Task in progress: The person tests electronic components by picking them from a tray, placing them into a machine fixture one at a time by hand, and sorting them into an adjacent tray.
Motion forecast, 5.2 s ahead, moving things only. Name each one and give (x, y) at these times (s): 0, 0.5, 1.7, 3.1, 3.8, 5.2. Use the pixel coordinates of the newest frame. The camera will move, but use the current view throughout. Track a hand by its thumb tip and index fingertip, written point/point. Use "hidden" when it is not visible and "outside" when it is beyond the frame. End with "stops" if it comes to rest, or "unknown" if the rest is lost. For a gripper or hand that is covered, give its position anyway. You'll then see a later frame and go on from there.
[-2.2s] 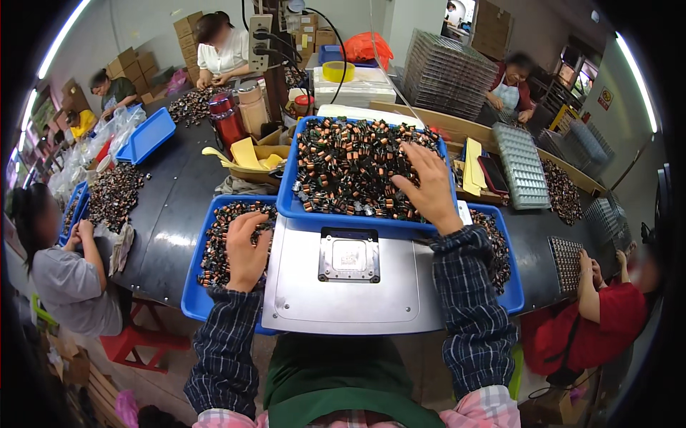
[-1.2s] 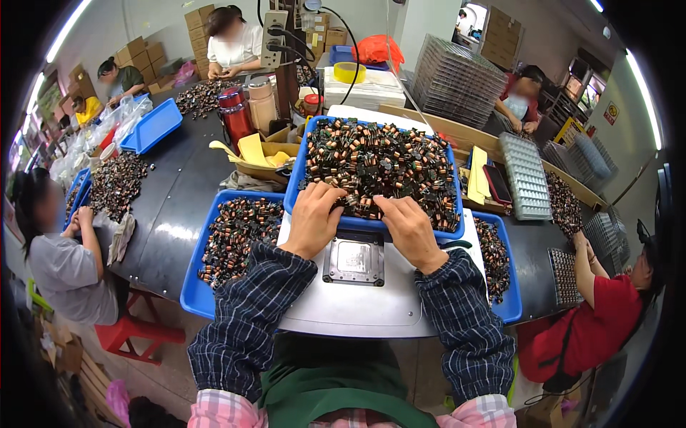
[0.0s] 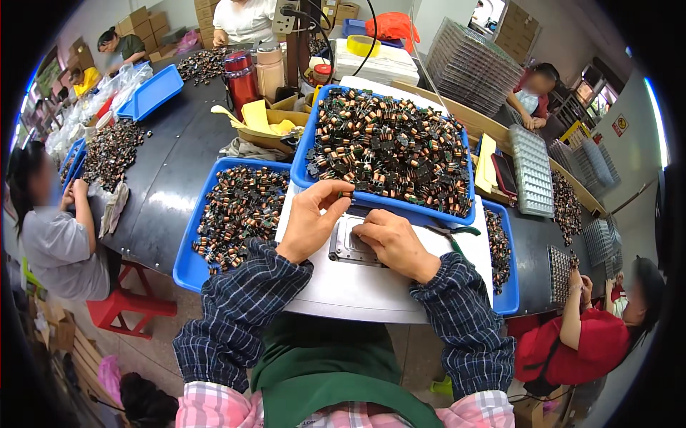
small copper coil component: (348, 196) (362, 234) hidden hidden hidden hidden
small copper coil component: hidden (412, 193) (385, 208) hidden hidden hidden
small copper coil component: hidden hidden hidden hidden (392, 179) (378, 213)
left hand: (346, 204)/(353, 187) (355, 237)/(365, 226) (357, 240)/(370, 232) (340, 175)/(343, 162) (329, 174)/(335, 163) (345, 217)/(354, 201)
right hand: (363, 238)/(355, 230) (420, 191)/(416, 185) (392, 207)/(391, 200) (423, 178)/(413, 179) (394, 181)/(404, 179) (386, 212)/(384, 204)

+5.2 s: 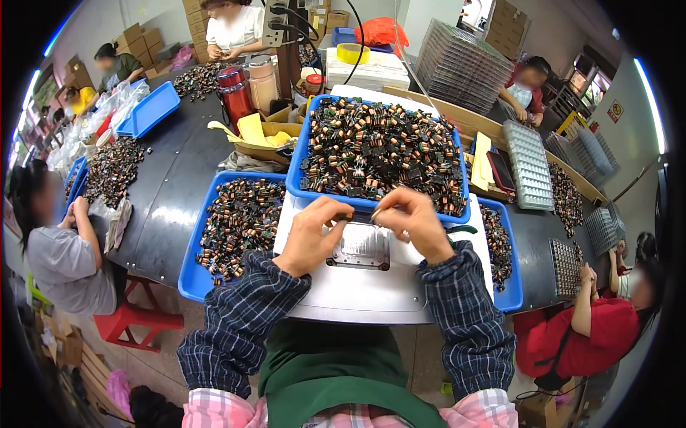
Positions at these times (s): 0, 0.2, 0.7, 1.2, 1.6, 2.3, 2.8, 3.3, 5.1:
small copper coil component: (342, 216) (354, 231) (315, 222) (278, 214) hidden hidden hidden hidden hidden
small copper coil component: hidden hidden (380, 190) (374, 220) (357, 235) hidden hidden hidden hidden
small copper coil component: hidden hidden hidden hidden hidden hidden (387, 190) (378, 213) hidden
left hand: (342, 222)/(351, 207) (350, 236)/(358, 226) (356, 244)/(368, 236) (278, 223)/(281, 207) (315, 188)/(311, 171) (324, 193)/(327, 185) (341, 220)/(351, 207) (355, 244)/(366, 237) (347, 221)/(356, 210)
right hand: (382, 215)/(380, 208) (403, 188)/(398, 183) (386, 186)/(387, 180) (377, 222)/(374, 214) (362, 240)/(358, 232) (422, 179)/(411, 175) (388, 195)/(390, 186) (381, 211)/(381, 206) (396, 196)/(389, 187)

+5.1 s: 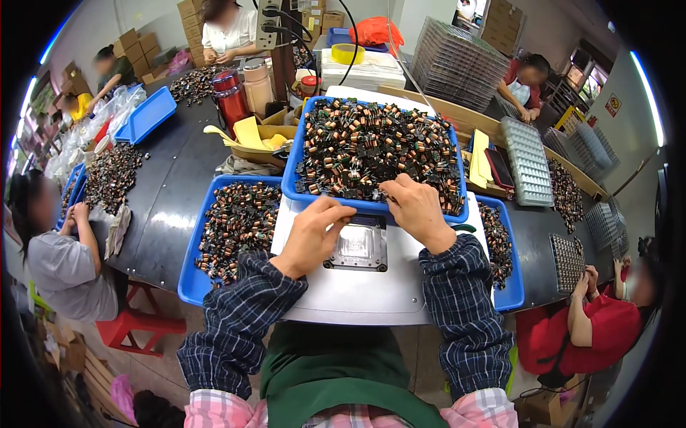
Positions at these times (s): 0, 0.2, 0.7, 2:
small copper coil component: (346, 219) (353, 245) hidden hidden
small copper coil component: hidden (401, 193) (376, 218) (365, 237)
left hand: (344, 223)/(351, 212) (349, 241)/(356, 235) (356, 244)/(363, 239) (344, 235)/(351, 227)
right hand: (393, 197)/(385, 188) (409, 200)/(403, 187) (381, 219)/(380, 212) (369, 238)/(371, 228)

